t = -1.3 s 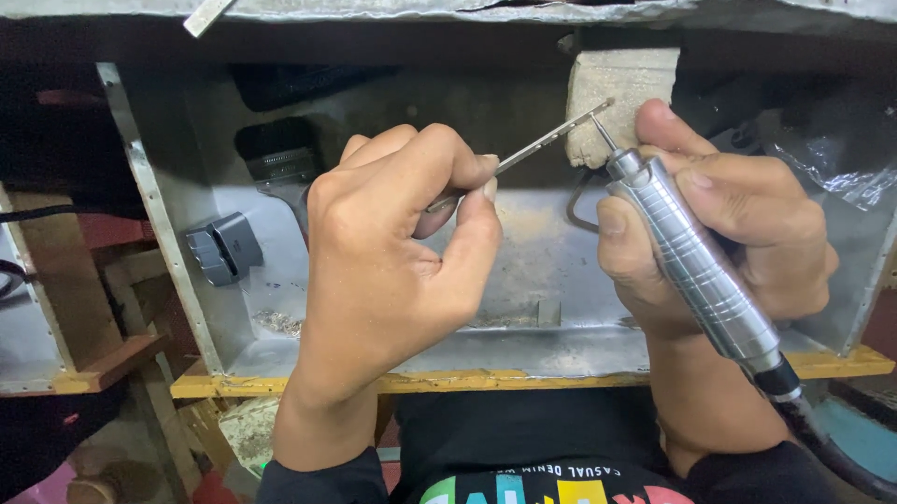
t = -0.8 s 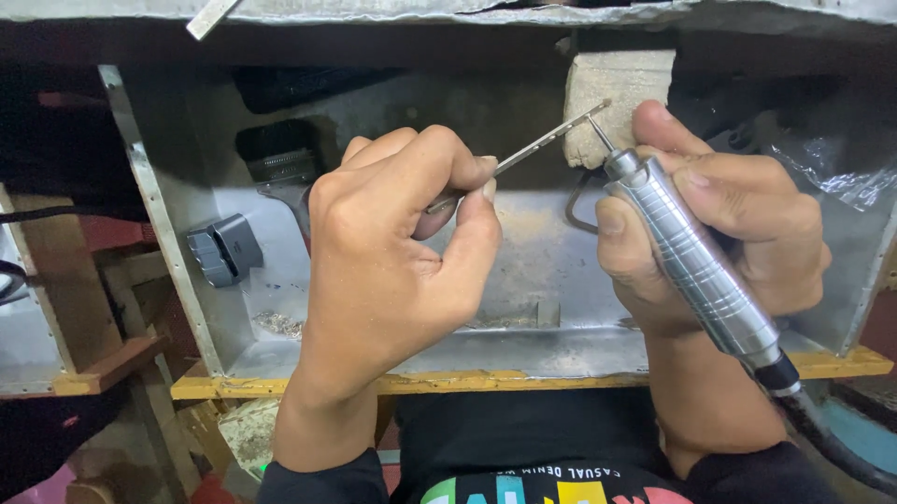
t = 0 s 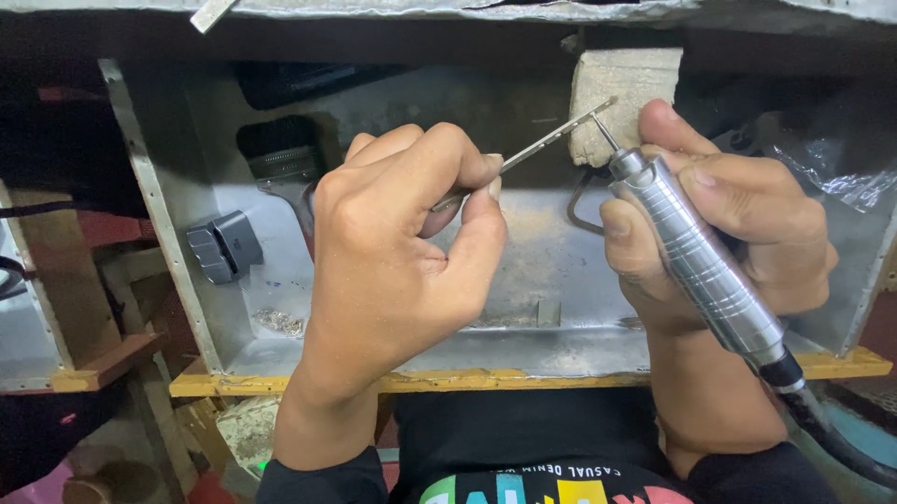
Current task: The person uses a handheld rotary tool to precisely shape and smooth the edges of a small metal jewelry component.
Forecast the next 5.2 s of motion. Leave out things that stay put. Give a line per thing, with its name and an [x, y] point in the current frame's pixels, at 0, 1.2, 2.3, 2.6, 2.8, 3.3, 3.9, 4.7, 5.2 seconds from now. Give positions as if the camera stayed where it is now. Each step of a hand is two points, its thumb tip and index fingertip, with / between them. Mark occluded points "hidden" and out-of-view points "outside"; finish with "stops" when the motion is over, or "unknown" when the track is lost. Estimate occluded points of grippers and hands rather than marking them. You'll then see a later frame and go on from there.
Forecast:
left hand: [474, 196]/[476, 211] [470, 200]/[472, 211] [478, 188]/[463, 220] [479, 188]/[467, 215] [479, 186]/[467, 217] [474, 165]/[468, 184] [459, 172]/[475, 181] [462, 181]/[466, 207] [464, 181]/[472, 203]
right hand: [605, 207]/[695, 181] [605, 212]/[694, 181] [600, 210]/[681, 187] [597, 213]/[679, 187] [596, 213]/[679, 187] [633, 210]/[714, 186] [622, 207]/[706, 184] [600, 198]/[691, 179] [594, 199]/[687, 181]

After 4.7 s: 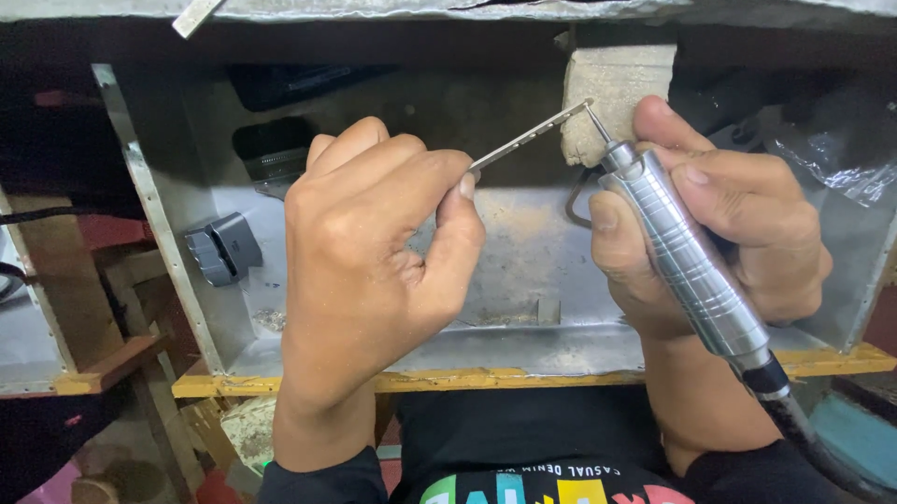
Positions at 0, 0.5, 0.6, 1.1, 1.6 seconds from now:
right hand: [594, 200]/[686, 180] [589, 201]/[681, 182] [592, 201]/[684, 178] [591, 206]/[685, 182] [585, 218]/[678, 187]

